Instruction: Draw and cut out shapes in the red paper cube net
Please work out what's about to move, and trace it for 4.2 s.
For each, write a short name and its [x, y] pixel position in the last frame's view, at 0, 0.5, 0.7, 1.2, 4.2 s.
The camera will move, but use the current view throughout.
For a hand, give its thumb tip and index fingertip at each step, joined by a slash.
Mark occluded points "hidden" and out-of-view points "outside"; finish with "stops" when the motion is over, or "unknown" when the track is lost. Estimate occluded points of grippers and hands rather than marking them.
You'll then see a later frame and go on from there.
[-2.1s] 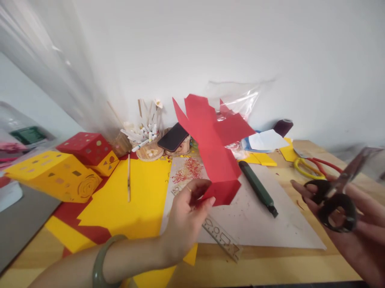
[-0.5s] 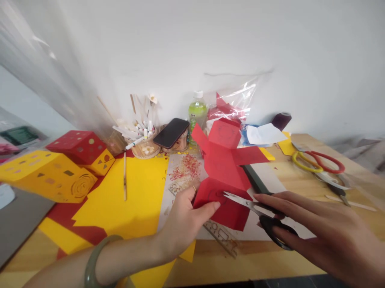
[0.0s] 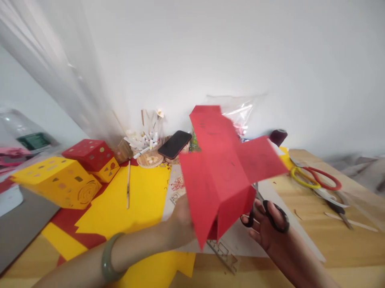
red paper cube net: [229, 205] [235, 236] [224, 235] [228, 230] [213, 168]
black-handled scissors: [263, 208] [235, 194] [242, 199] [258, 206] [271, 211]
right hand: [264, 202]/[252, 205] [225, 200]/[225, 191] [226, 203]/[233, 193] [239, 203]/[241, 191] [255, 201]/[250, 190]

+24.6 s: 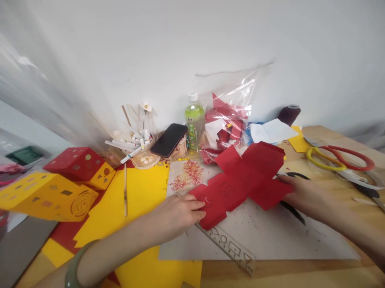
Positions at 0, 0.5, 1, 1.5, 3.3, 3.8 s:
red paper cube net: [244, 180] [241, 181] [240, 182] [236, 177] [235, 172] [235, 172]
dark green utility knife: hidden hidden hidden [237, 174] hidden [208, 169]
left hand: [195, 216]/[203, 216] [201, 216]/[206, 211] [202, 216]/[208, 209] [199, 213]/[206, 211] [202, 208]/[210, 204] [202, 206]/[210, 203]

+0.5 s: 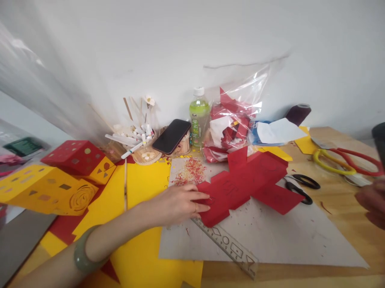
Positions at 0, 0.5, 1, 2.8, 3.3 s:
red paper cube net: [247, 182] [245, 183] [242, 177] [240, 173] [240, 173]
dark green utility knife: hidden hidden [251, 177] hidden [215, 169]
left hand: [203, 216]/[208, 211] [204, 216]/[210, 209] [201, 213]/[208, 211] [204, 207]/[212, 204] [204, 206]/[212, 203]

